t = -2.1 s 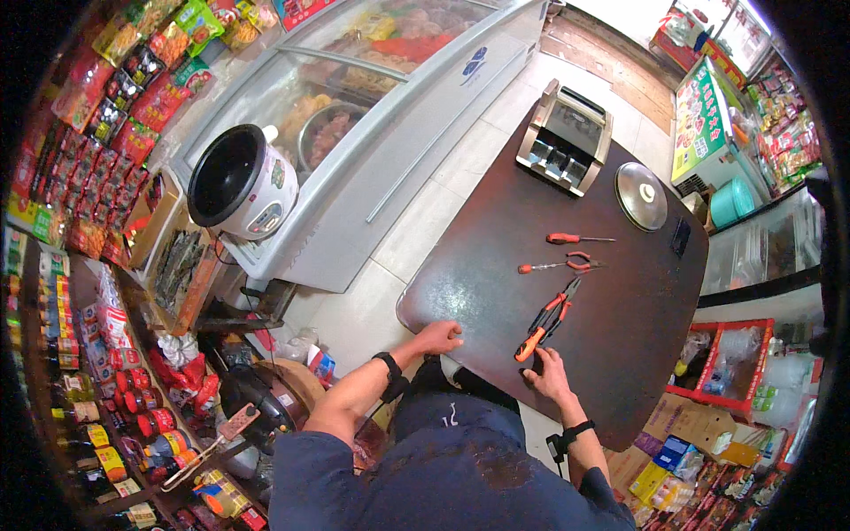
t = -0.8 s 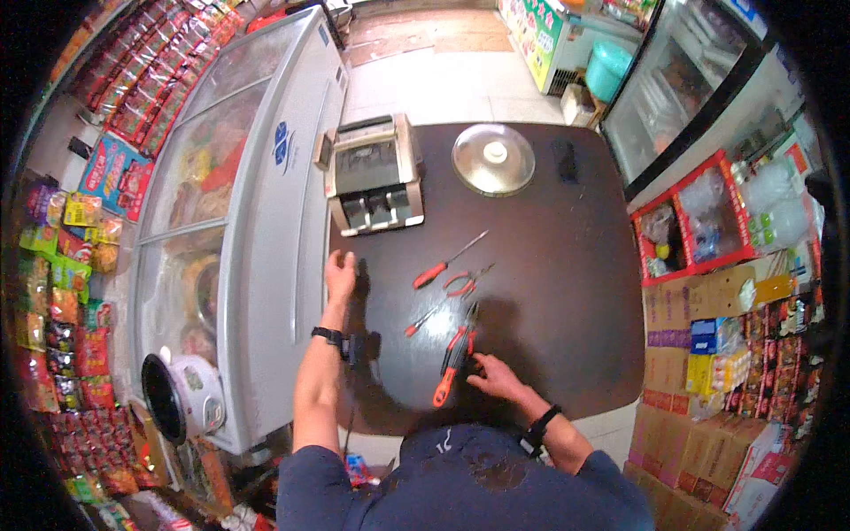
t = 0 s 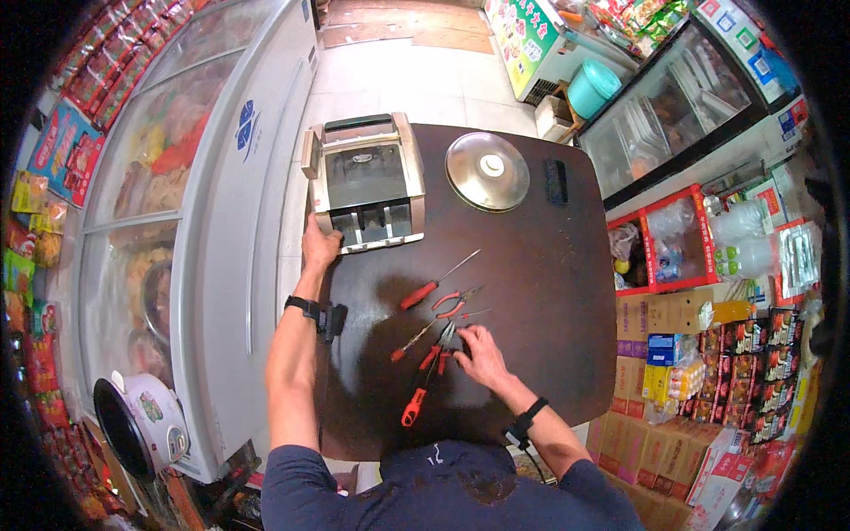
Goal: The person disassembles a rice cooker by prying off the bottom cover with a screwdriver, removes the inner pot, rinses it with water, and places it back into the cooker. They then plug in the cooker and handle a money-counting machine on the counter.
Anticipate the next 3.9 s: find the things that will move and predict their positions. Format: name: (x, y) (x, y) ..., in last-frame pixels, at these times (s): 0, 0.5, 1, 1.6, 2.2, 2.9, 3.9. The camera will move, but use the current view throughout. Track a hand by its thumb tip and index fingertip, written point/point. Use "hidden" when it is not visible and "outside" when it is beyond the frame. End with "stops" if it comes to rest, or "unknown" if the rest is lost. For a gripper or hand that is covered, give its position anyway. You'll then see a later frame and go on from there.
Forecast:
money-counting machine: (365, 182) (386, 233) (424, 260) (453, 284) stops
red and black combination pliers: (440, 349) (440, 349) (450, 379) stops
red-handled screwdriver: (432, 287) (432, 287) (475, 344) (470, 351) stops
small red needle-nose pliers: (456, 301) hidden hidden (481, 352) (489, 348) stops
left hand: (337, 232)/(319, 213) (342, 284)/(329, 258) (355, 286)/(357, 258) (376, 321)/(356, 295) (372, 481)/(360, 478) outside outside
right hand: (457, 356)/(460, 331) (441, 319)/(443, 289) (473, 356)/(479, 335) (477, 376)/(480, 351) (437, 448)/(426, 445) (402, 464)/(393, 466) (324, 466)/(314, 457)

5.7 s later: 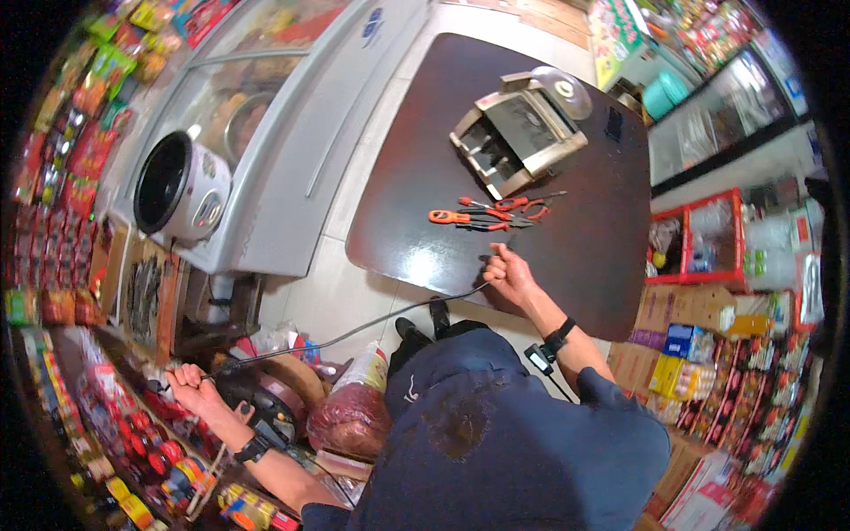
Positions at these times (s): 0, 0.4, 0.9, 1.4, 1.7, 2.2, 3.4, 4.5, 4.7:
money-counting machine: (519, 137) (519, 137) (519, 137) (513, 134) (515, 134) (517, 134) (522, 129) (467, 224) (477, 222)
black power cord: (332, 340) (426, 306) (491, 302) (543, 251) (549, 248) (555, 247) (600, 260) (464, 334) (459, 325)
left hand: (162, 377)/(171, 373) (259, 252)/(268, 248) (442, 183)/(439, 200) (442, 180)/(454, 196) (434, 192)/(447, 208) (436, 196)/(447, 210) (532, 233)/(525, 223) (393, 275)/(406, 273) (389, 256)/(403, 260)
right hand: (495, 242)/(485, 247) (555, 232)/(552, 237) (553, 186)/(542, 188) (541, 137)/(547, 130) (553, 130)/(555, 126) (533, 134)/(538, 132) (548, 115)/(553, 120) (469, 251)/(465, 239) (473, 249)/(464, 230)

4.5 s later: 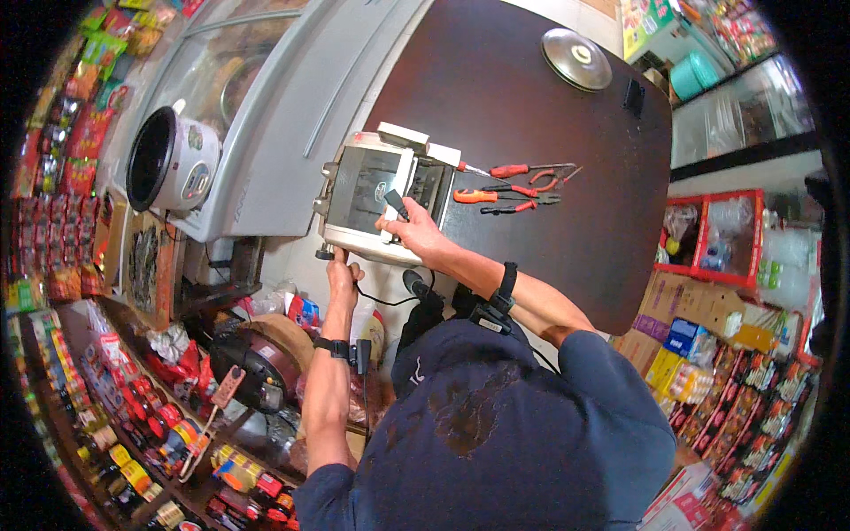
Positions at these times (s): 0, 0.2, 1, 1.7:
black power cord: (393, 303) (388, 293) (379, 296) (392, 336)
left hand: (334, 242)/(351, 241) (332, 225)/(349, 228) (326, 268)/(332, 263) (343, 321)/(347, 310)
right hand: (383, 223)/(384, 210) (383, 221)/(383, 201) (395, 271)/(393, 260) (361, 301)/(353, 297)

